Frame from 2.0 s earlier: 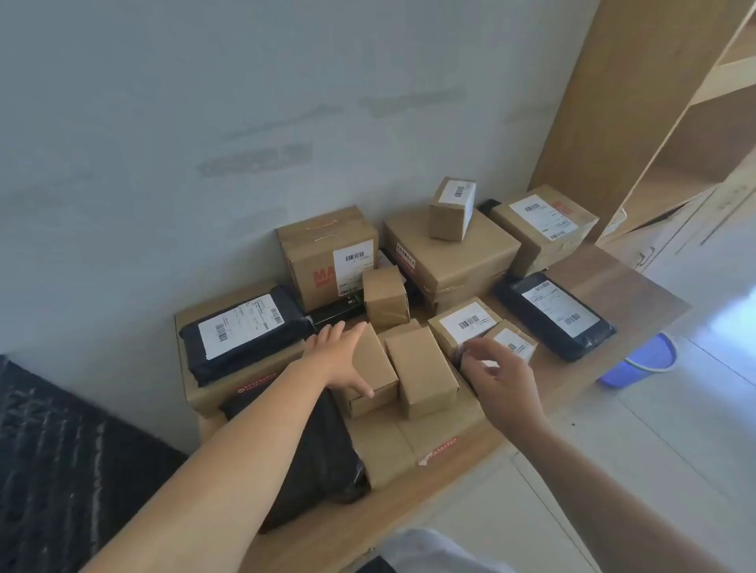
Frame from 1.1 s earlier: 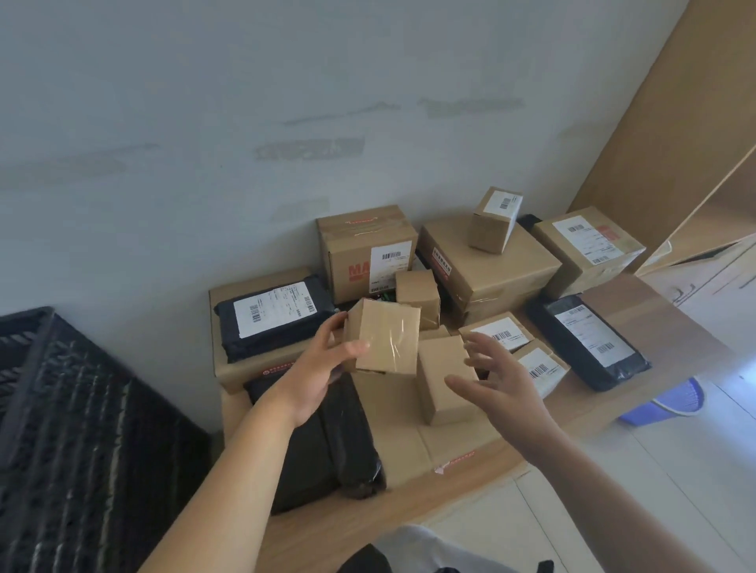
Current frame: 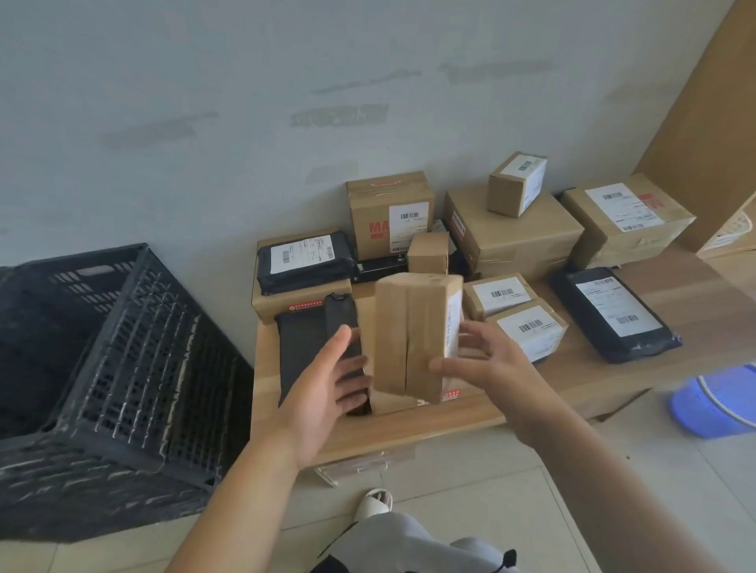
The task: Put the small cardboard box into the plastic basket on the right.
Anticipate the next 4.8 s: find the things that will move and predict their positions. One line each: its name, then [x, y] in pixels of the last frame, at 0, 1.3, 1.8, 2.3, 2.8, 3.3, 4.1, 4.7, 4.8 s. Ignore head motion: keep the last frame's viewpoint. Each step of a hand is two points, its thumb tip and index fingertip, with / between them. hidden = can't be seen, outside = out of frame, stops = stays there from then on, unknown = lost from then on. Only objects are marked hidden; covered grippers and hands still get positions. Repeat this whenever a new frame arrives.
small cardboard box with white label: [417, 337] outside outside outside outside outside outside outside outside
left hand: [352, 326]/[371, 325] outside/[310, 511] outside/[318, 529] outside/[381, 539] outside outside unknown
right hand: [429, 364]/[440, 328] outside/[485, 475] outside/[490, 495] outside/[524, 497] outside/[417, 539] outside unknown

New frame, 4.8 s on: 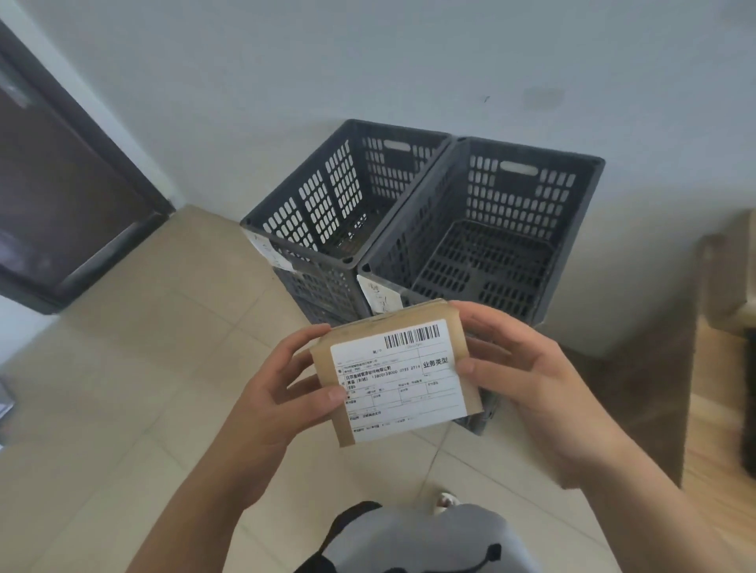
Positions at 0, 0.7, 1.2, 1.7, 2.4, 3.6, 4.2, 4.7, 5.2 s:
small cardboard box with white label: [396, 373] [468, 223] [503, 237] [526, 225] [530, 226] [530, 226] [531, 224] [524, 230] [524, 230]
left hand: [341, 404]/[335, 338] [442, 243]/[453, 202] [483, 245]/[490, 220] [509, 232]/[512, 206] [512, 237]/[522, 216] [513, 235]/[520, 214] [519, 238]/[516, 207] [497, 236]/[487, 221] [543, 269]/[554, 266]
right hand: [459, 373]/[443, 319] [514, 223]/[507, 208] [538, 243]/[577, 238] [543, 245]/[569, 245] [544, 244]/[571, 244] [545, 247]/[570, 247] [543, 248]/[570, 247] [542, 236]/[568, 241] [631, 303]/[661, 297]

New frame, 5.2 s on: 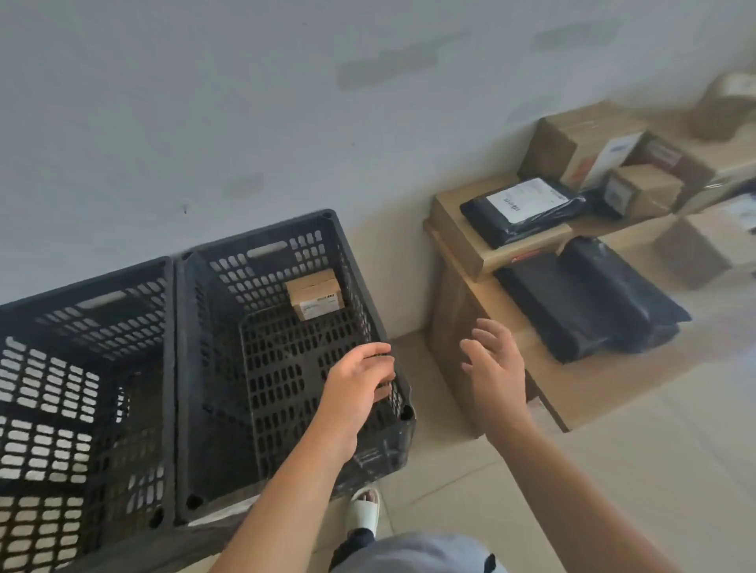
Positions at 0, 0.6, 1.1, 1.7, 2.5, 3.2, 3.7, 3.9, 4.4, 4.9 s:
small cardboard box with white label: [706, 248] [706, 248] [706, 248] [717, 257] outside outside outside outside outside outside
left hand: [388, 362]/[394, 351] [671, 447]/[684, 440] outside outside/[748, 211] outside outside outside outside outside outside
right hand: [466, 341]/[475, 319] outside outside outside outside outside outside outside outside outside

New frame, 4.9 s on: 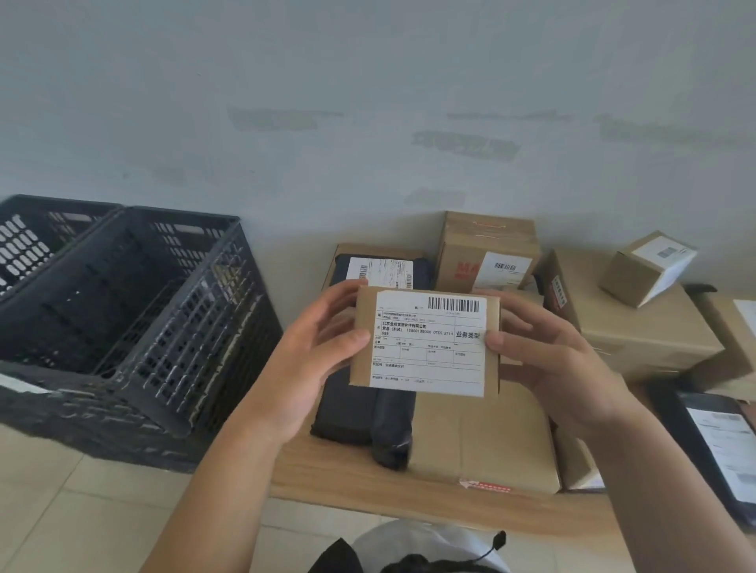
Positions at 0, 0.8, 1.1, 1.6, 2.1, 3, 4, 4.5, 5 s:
small cardboard box with white label: [426, 343] [536, 453] [560, 526] outside hidden hidden outside outside outside
left hand: [373, 338]/[373, 290] [440, 416]/[438, 402] [440, 495]/[441, 477] outside unknown
right hand: [481, 340]/[470, 302] [561, 430]/[535, 375] [576, 481]/[532, 429] [563, 564]/[517, 506] outside unknown

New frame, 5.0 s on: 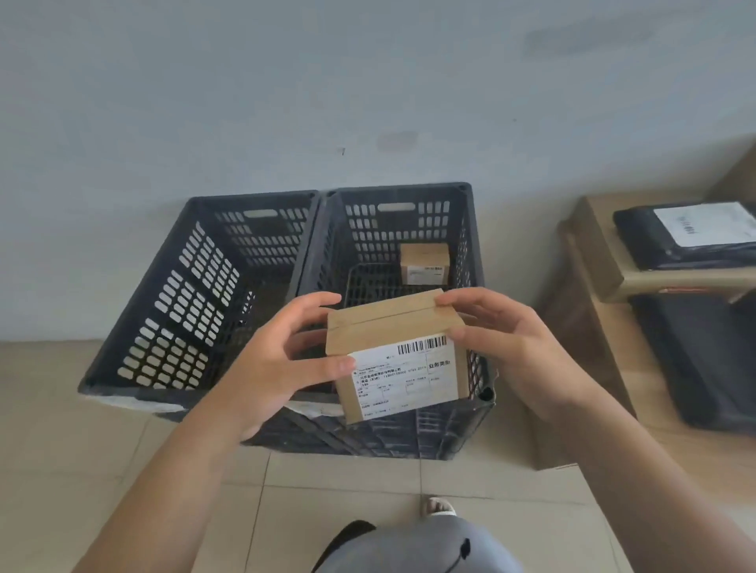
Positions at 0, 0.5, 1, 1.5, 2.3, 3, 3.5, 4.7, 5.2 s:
small cardboard box with white label: [398, 356] [385, 290] [422, 283] [426, 280] [431, 280] [435, 280] [435, 280] [428, 281] [428, 280]
left hand: [354, 368]/[343, 297] [377, 301]/[361, 268] [401, 297]/[408, 265] [409, 296]/[409, 263] [429, 299]/[420, 261] [435, 298]/[453, 264] [433, 299]/[452, 264] [404, 296]/[420, 259] [406, 296]/[418, 257]
right hand: [450, 330]/[439, 306] [445, 286]/[477, 271] [453, 274]/[486, 245] [451, 275]/[486, 249] stops

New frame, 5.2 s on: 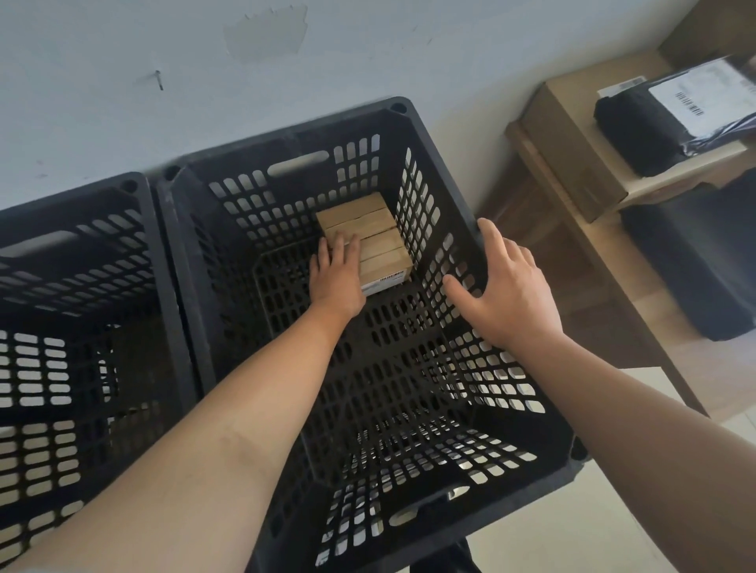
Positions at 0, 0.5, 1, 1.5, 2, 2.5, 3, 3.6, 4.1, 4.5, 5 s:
left hand: [355, 292]/[352, 232] [397, 372]/[380, 329] [743, 472]/outside outside outside outside outside outside outside outside outside
right hand: [447, 275]/[481, 220] [476, 278]/[502, 234] outside outside outside outside outside outside outside outside outside

